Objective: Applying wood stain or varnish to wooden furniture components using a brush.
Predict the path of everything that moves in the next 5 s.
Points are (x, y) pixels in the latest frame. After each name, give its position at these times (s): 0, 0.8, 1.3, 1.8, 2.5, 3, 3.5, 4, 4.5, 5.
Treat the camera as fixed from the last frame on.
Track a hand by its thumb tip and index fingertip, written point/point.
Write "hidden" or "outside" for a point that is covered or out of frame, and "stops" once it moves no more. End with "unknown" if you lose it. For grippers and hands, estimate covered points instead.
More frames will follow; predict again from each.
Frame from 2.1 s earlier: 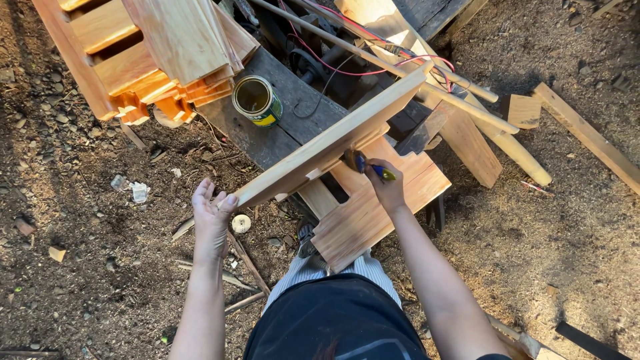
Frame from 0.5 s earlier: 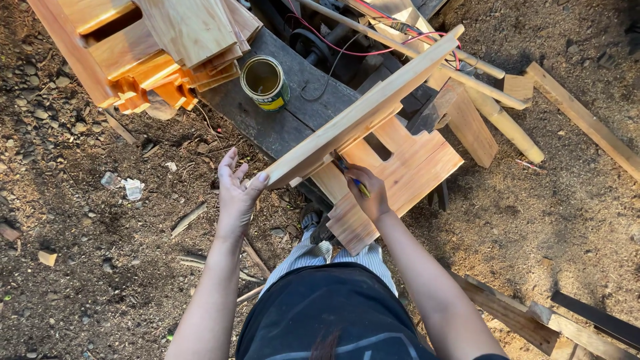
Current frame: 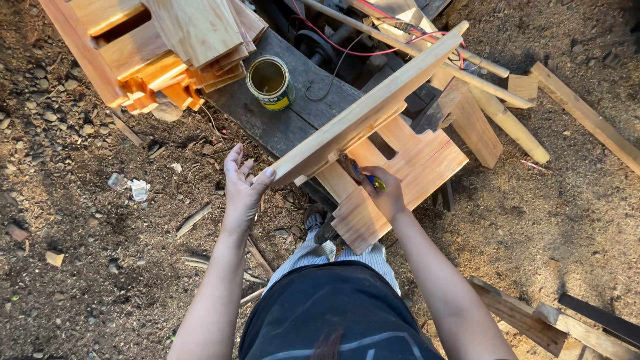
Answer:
blue-handled paintbrush: (362, 174) (350, 171) (347, 181) (354, 179) (303, 192) (303, 196) (325, 204) (341, 201) (405, 143) (399, 154)
slatted wooden panel with a dark knot: (365, 112) (365, 112) (367, 109) (367, 112) (367, 111) (368, 111) (371, 113) (382, 110) (377, 111) (387, 104)
left hand: (274, 170)/(236, 145) (276, 171)/(238, 144) (277, 166)/(240, 140) (277, 168)/(239, 141) (280, 167)/(243, 140) (278, 166)/(241, 139) (285, 166)/(240, 133) (292, 168)/(249, 137) (292, 168)/(249, 138) (297, 164)/(252, 139)
right hand: (359, 179)/(360, 169) (348, 177)/(348, 169) (348, 185)/(350, 184) (354, 184)/(358, 184) (305, 214)/(298, 209) (305, 216)/(302, 208) (325, 215)/(326, 213) (342, 201)/(345, 199) (406, 145)/(408, 148) (402, 155)/(405, 156)

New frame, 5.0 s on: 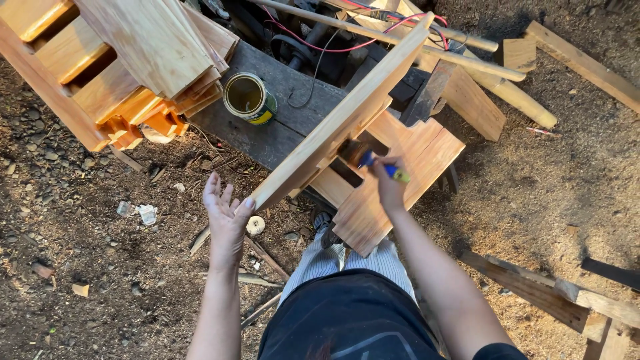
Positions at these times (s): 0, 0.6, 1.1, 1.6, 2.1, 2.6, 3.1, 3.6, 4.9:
blue-handled paintbrush: (372, 161) (374, 144) (407, 94) (411, 88) (407, 113) (417, 128) (394, 144) (369, 136) (440, 140)
slatted wooden panel with a dark knot: (342, 120) (331, 116) (328, 115) (322, 112) (324, 107) (332, 104) (331, 115) (336, 118) (332, 124)
left hand: (254, 198)/(209, 174) (248, 185)/(200, 174) (235, 183)/(187, 182) (229, 172)/(179, 176) (232, 172)/(184, 165) (244, 172)/(245, 165) (253, 200)/(247, 188) (255, 209)/(252, 191) (301, 211)/(284, 207)
right hand: (375, 161)/(378, 162) (384, 142)/(387, 143) (416, 89)/(421, 90) (413, 88)/(415, 88) (418, 109)/(423, 111) (431, 124)/(433, 130) (403, 143)/(408, 142) (370, 145)/(368, 137) (455, 137)/(463, 136)

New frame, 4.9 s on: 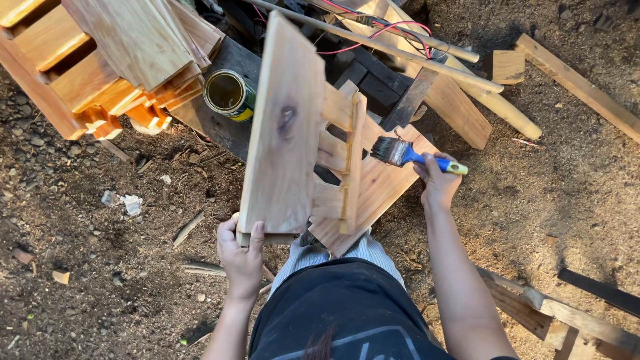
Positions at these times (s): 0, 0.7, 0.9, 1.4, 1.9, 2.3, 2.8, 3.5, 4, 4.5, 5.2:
blue-handled paintbrush: (413, 156) (388, 132) (418, 139) (447, 167) (426, 167) (410, 145) (388, 93) (385, 109) (403, 116) (391, 124) (441, 178)
slatted wooden panel with a dark knot: (300, 140) (312, 160) (321, 163) (340, 173) (332, 171) (331, 173) (333, 178) (334, 176) (334, 175) (334, 177) (335, 171)
left hand: (263, 225)/(248, 220) (284, 246)/(274, 246) (291, 246)/(282, 246) (299, 252)/(298, 251) (296, 246)/(300, 247) (297, 248)/(298, 251) (297, 251)/(301, 254) (296, 249)/(300, 253) (296, 249)/(298, 251) stops
right hand: (428, 154)/(435, 153) (387, 131)/(391, 128) (423, 124)/(433, 114) (461, 146)/(468, 138) (429, 158)/(438, 149) (409, 138)/(416, 133) (390, 102)/(393, 96) (388, 119)/(393, 114) (405, 110)/(410, 104) (392, 128)/(392, 125) (441, 174)/(446, 173)

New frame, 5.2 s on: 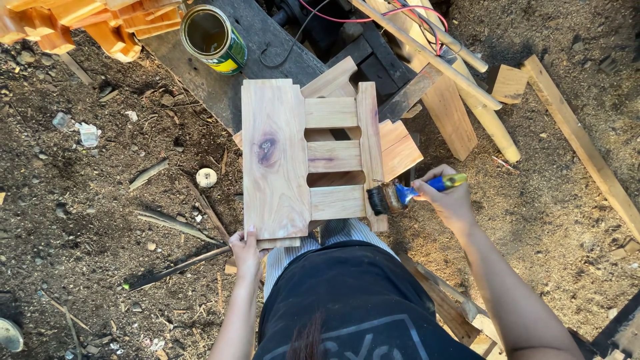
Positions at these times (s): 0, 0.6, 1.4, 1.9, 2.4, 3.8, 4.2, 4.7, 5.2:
blue-handled paintbrush: (410, 192) (403, 129) (406, 159) (396, 183) (474, 149) (436, 203) (399, 128) (275, 20) (204, 20)
slatted wooden panel with a dark knot: (308, 158) (309, 159) (310, 163) (317, 164) (334, 158) (321, 161) (317, 154) (297, 152) (281, 156)
left hand: (249, 228)/(248, 232) (250, 228)/(248, 233) (227, 223)/(226, 228) (223, 221)/(223, 224) (240, 202)/(243, 202) (255, 226)/(254, 224) (258, 228)/(257, 226) (262, 230)/(262, 230) (259, 235)/(259, 231)
right hand: (411, 189)/(417, 188) (398, 135)/(401, 134) (412, 179)/(407, 143) (406, 193)/(392, 170) (481, 130)/(485, 139) (427, 196)/(439, 205) (395, 111)/(404, 114) (281, 11)/(287, 11) (199, 14)/(206, 10)

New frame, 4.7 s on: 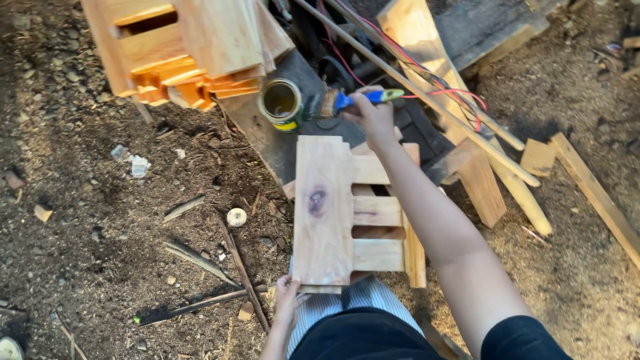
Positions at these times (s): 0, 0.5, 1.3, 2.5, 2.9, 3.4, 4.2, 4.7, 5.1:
blue-handled paintbrush: (348, 101) (283, 91) (279, 96) (303, 101) (316, 102) (334, 184) (309, 215) (305, 159) (305, 166)
slatted wooden panel with a dark knot: (350, 212) (334, 213) (333, 206) stops
left hand: (297, 276)/(294, 275) (292, 280)/(290, 276) (292, 278)/(292, 271) (283, 280)/(285, 276) (282, 280)/(284, 276) (283, 278)/(287, 274) (275, 280)/(288, 272) stops
right hand: (355, 96)/(359, 95) (280, 86)/(286, 83) (275, 102)/(274, 94) (314, 105)/(322, 100) (334, 107)/(337, 106) (347, 163)/(347, 163) (315, 223)/(309, 220) (309, 175)/(301, 170) (308, 180)/(301, 179)

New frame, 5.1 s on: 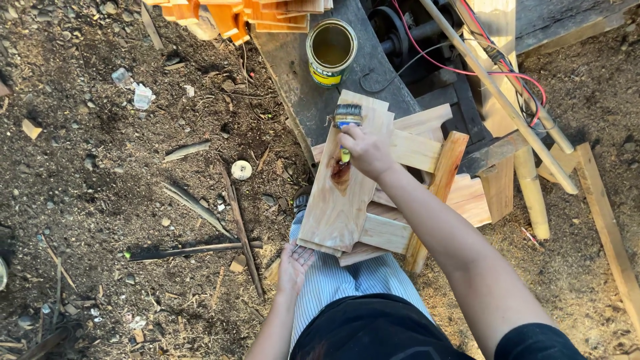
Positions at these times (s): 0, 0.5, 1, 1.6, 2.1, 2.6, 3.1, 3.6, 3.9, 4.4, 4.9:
blue-handled paintbrush: (347, 128) (323, 237) (329, 165) (338, 182) (321, 212) (319, 210) (354, 193) (352, 230) (389, 139) (323, 268) (338, 228)
left hand: (285, 243)/(298, 239) (276, 241)/(296, 237) (270, 246)/(294, 240) (256, 279)/(275, 269) (279, 268)/(285, 262) (284, 279)/(288, 276) (278, 280)/(288, 284) (276, 280)/(286, 285) (277, 281)/(286, 285) stops
right hand: (347, 145)/(341, 142) (331, 247)/(323, 239) (331, 180)/(325, 176) (335, 194)/(335, 188) (318, 207)/(321, 202) (315, 211)/(320, 206) (352, 200)/(354, 198) (354, 230)/(356, 227) (382, 154)/(378, 153) (327, 276)/(326, 272) (332, 232)/(332, 224)

